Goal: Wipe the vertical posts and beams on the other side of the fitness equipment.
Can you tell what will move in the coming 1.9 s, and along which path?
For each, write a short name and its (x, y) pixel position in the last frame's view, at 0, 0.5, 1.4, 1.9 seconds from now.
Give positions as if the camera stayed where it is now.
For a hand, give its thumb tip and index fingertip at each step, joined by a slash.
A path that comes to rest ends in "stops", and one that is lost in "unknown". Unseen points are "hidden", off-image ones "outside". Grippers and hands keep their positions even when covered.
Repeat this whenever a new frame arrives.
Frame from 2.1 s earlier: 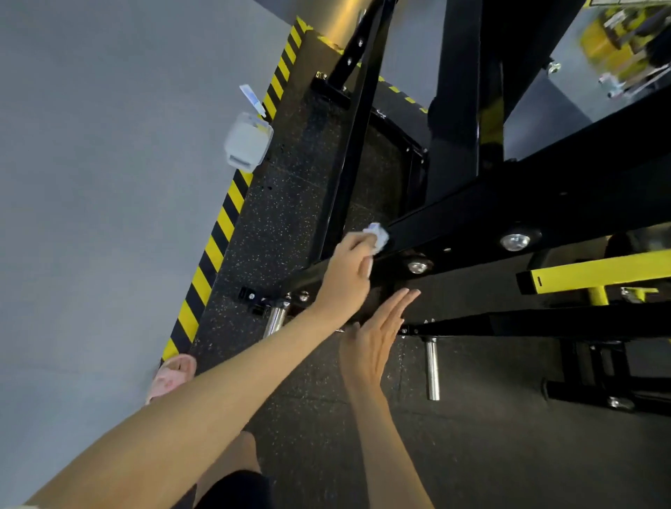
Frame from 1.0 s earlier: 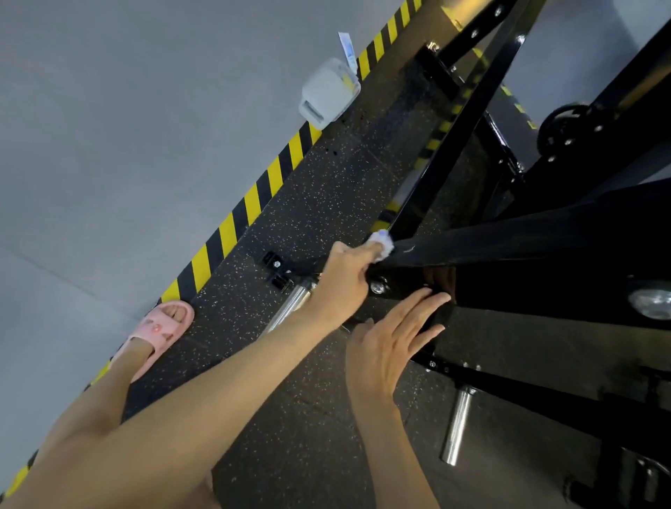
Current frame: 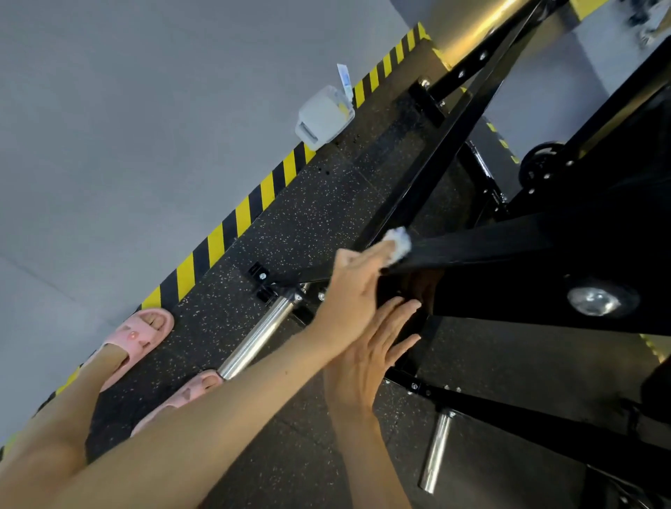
blue and white cleaning cloth: (396, 245) (377, 247) (339, 258) (281, 279)
left hand: (376, 266)/(395, 239) (362, 263)/(385, 242) (324, 275)/(345, 264) (275, 278)/(283, 256)
right hand: (349, 323)/(398, 299) (358, 330)/(408, 298) (304, 324)/(362, 304) (299, 342)/(295, 319)

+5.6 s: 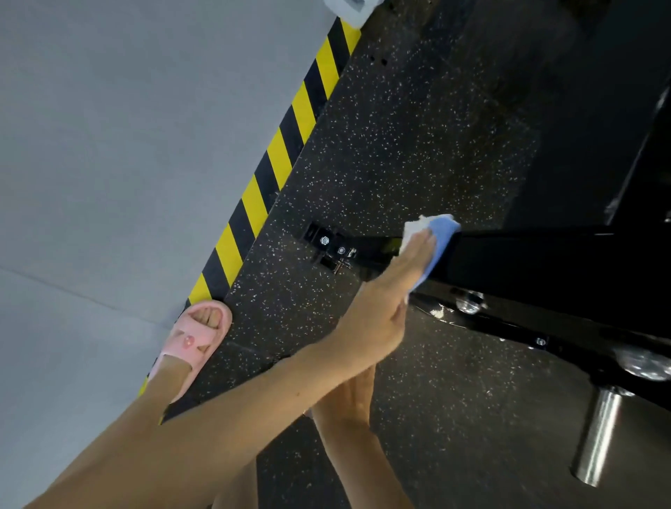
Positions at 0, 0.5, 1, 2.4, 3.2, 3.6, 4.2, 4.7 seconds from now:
blue and white cleaning cloth: hidden (379, 235) (351, 239) (335, 248) (382, 247) (603, 254) hidden hidden

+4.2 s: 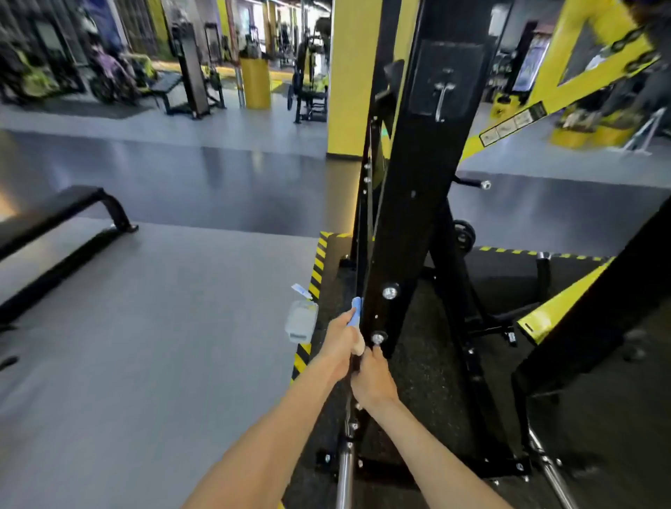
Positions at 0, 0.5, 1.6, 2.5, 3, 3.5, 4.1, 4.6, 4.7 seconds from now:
blue and white cleaning cloth: (355, 315) (378, 207) outside outside outside outside outside outside outside
left hand: (356, 345)/(363, 312) (368, 244)/(394, 219) outside unknown
right hand: (356, 373)/(360, 348) (398, 248)/(393, 251) outside outside outside outside outside outside (489, 12)/outside

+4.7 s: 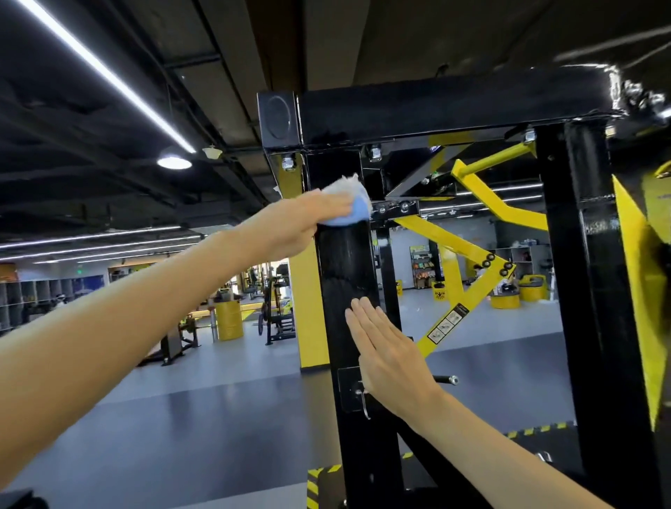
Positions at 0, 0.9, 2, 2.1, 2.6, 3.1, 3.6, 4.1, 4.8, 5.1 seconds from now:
blue and white cleaning cloth: (346, 202) (355, 258) (333, 355) (331, 362) (337, 315) (330, 163) (362, 301) (332, 238) (363, 303) (358, 332)
left hand: (355, 235)/(362, 213) (359, 282)/(370, 272) (302, 339)/(299, 338) (306, 339)/(304, 338) (328, 296)/(321, 288) (321, 171)/(326, 167) (347, 308)/(354, 305) (324, 252)/(327, 241) (343, 324)/(361, 305) (336, 348)/(354, 332)
right hand: (372, 347)/(354, 311) (378, 327)/(378, 277) (345, 351)/(337, 336) (343, 361)/(334, 347) (364, 315)/(358, 306) (358, 402)/(346, 351) (359, 410)/(347, 369) (395, 412)/(377, 386) (391, 467)/(380, 411) (391, 472)/(382, 415)

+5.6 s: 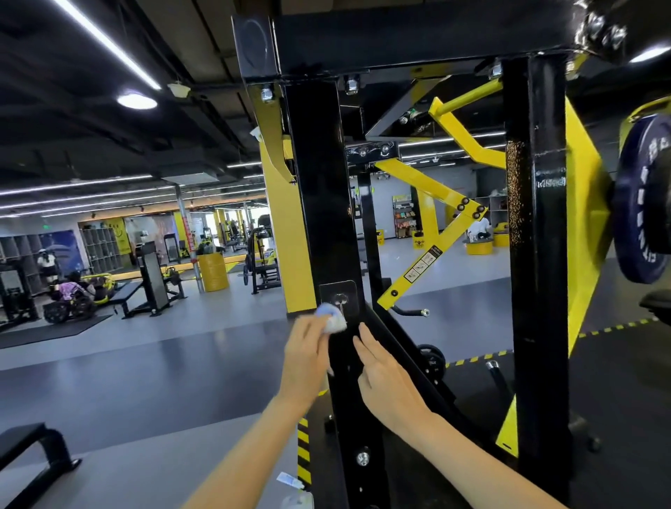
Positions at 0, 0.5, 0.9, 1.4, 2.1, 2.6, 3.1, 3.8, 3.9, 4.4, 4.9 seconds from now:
blue and white cleaning cloth: (330, 318) (331, 277) (335, 318) (352, 336) (344, 324) (342, 328) (354, 386) (348, 342) (347, 339) (346, 355) (354, 372)
left hand: (324, 330)/(328, 322) (325, 287)/(326, 281) (365, 339)/(371, 329) (350, 353)/(360, 333) (340, 359)/(360, 323) (347, 350)/(357, 324) (347, 404)/(367, 386) (339, 359)/(347, 342) (335, 355)/(345, 338) (333, 367)/(346, 353) (344, 382)/(357, 368)
right hand: (365, 364)/(356, 326) (368, 371)/(357, 342) (378, 395)/(362, 369) (387, 447)/(366, 403) (380, 439)/(368, 397) (374, 448)/(368, 395) (375, 478)/(366, 436) (380, 500)/(368, 434) outside/(370, 448) (368, 474)/(359, 426) outside/(367, 478)

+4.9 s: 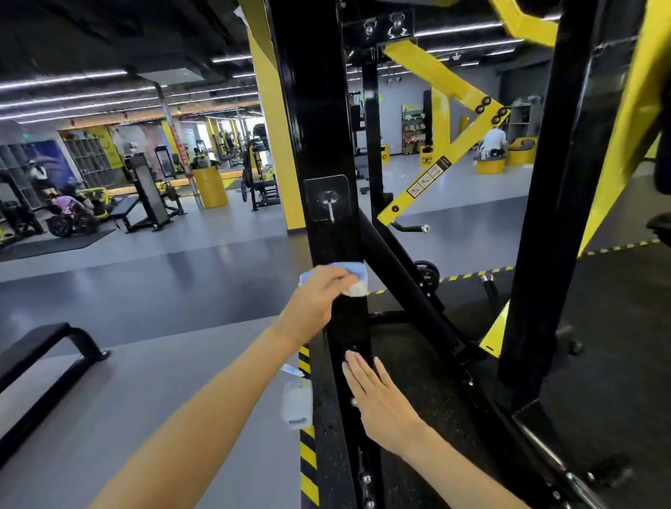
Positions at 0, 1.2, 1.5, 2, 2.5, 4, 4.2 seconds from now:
blue and white cleaning cloth: (345, 278) (350, 328) (341, 348) (321, 403) (311, 417) (322, 380) (298, 293)
left hand: (334, 288)/(348, 275) (346, 347)/(356, 330) (328, 356)/(341, 342) (324, 401)/(333, 378) (305, 405)/(312, 409) (324, 380)/(318, 369) (303, 297)/(295, 291)
right hand: (366, 424)/(355, 373) (371, 417)/(362, 372) (367, 421)/(359, 376) (344, 394)/(347, 377) (326, 391)/(321, 392) (340, 371)/(338, 368) (354, 345)/(352, 338)

